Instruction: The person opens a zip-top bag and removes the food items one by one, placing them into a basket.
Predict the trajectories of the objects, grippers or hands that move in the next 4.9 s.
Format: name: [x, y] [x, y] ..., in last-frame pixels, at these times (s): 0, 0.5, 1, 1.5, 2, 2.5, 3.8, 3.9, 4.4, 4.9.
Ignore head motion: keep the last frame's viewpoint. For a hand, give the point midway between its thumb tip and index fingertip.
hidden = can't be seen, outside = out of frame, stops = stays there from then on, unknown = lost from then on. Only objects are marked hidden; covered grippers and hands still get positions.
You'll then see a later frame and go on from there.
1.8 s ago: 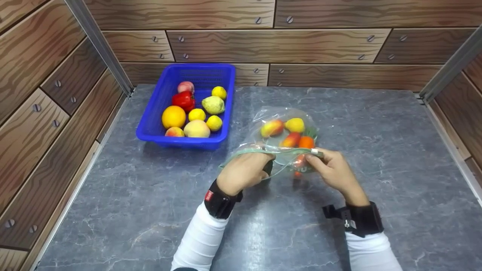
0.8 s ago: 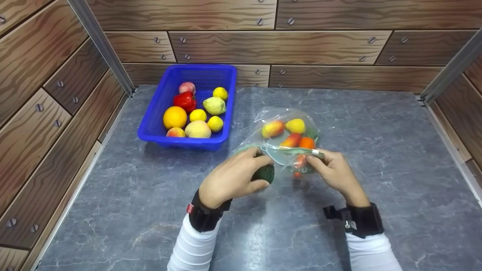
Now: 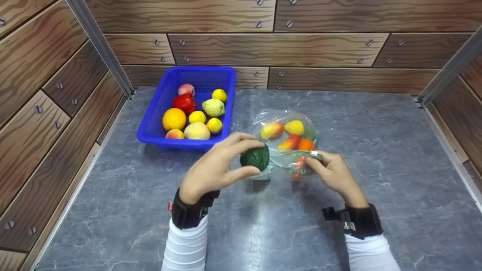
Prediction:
dark green avocado: [255, 157] [242, 131] [225, 97] [207, 99] [204, 112] [205, 114] stops
left hand: [268, 162] [257, 135] [239, 102] [220, 101] [215, 114] [214, 114] [280, 177] [278, 177] [268, 174] [280, 172]

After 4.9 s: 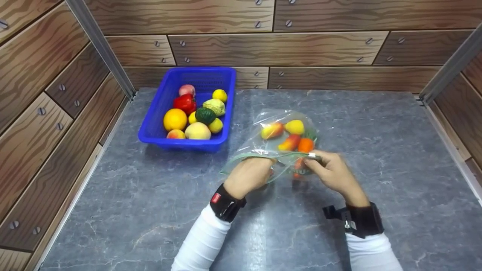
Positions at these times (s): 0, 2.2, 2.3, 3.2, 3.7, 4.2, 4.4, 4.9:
orange carrot: [304, 150] hidden [292, 147] [278, 159] [274, 162] [264, 162] [261, 162] [254, 157]

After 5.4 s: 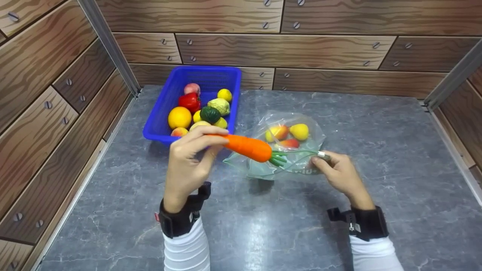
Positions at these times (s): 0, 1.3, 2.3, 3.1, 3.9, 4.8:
orange carrot: [247, 148] [213, 88] [201, 102] [197, 106] stops
left hand: [235, 147] [205, 90] [203, 103] [205, 116] [255, 138] [280, 171]

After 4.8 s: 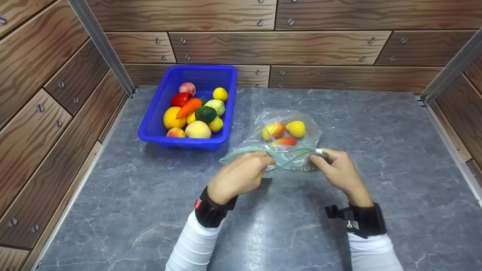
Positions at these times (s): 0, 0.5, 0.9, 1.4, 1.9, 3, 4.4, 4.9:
red and yellow mango: [284, 142] [284, 142] [284, 142] [284, 142] [291, 140] [288, 153] [269, 174] [259, 170]
left hand: [277, 169] [283, 159] [288, 160] [290, 155] [294, 156] [294, 162] [269, 177] [264, 174]

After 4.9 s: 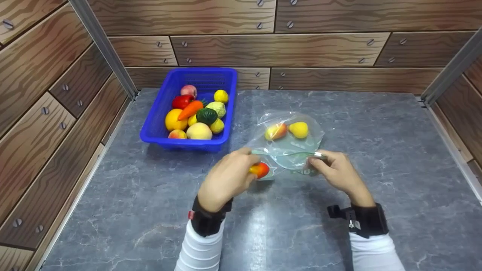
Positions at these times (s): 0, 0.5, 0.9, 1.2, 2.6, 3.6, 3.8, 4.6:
red and yellow mango: [258, 170] [252, 164] [241, 143] [231, 124] [201, 99] [208, 97] stops
left hand: [264, 174] [260, 166] [247, 147] [238, 128] [210, 103] [213, 107] [222, 109] [266, 160]

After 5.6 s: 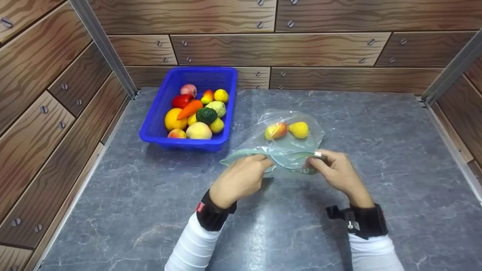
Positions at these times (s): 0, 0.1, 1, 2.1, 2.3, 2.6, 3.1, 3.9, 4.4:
red and yellow mango: [276, 131] [276, 131] [276, 131] [267, 123] [267, 123] [275, 122] stops
yellow pear: [299, 129] [299, 129] [299, 129] [281, 132] [282, 135] [286, 136] [291, 138] [285, 147] [272, 159]
left hand: [273, 173] [270, 174] [281, 167] [287, 138] [287, 138] [287, 140] [294, 144] [300, 148] [284, 160]

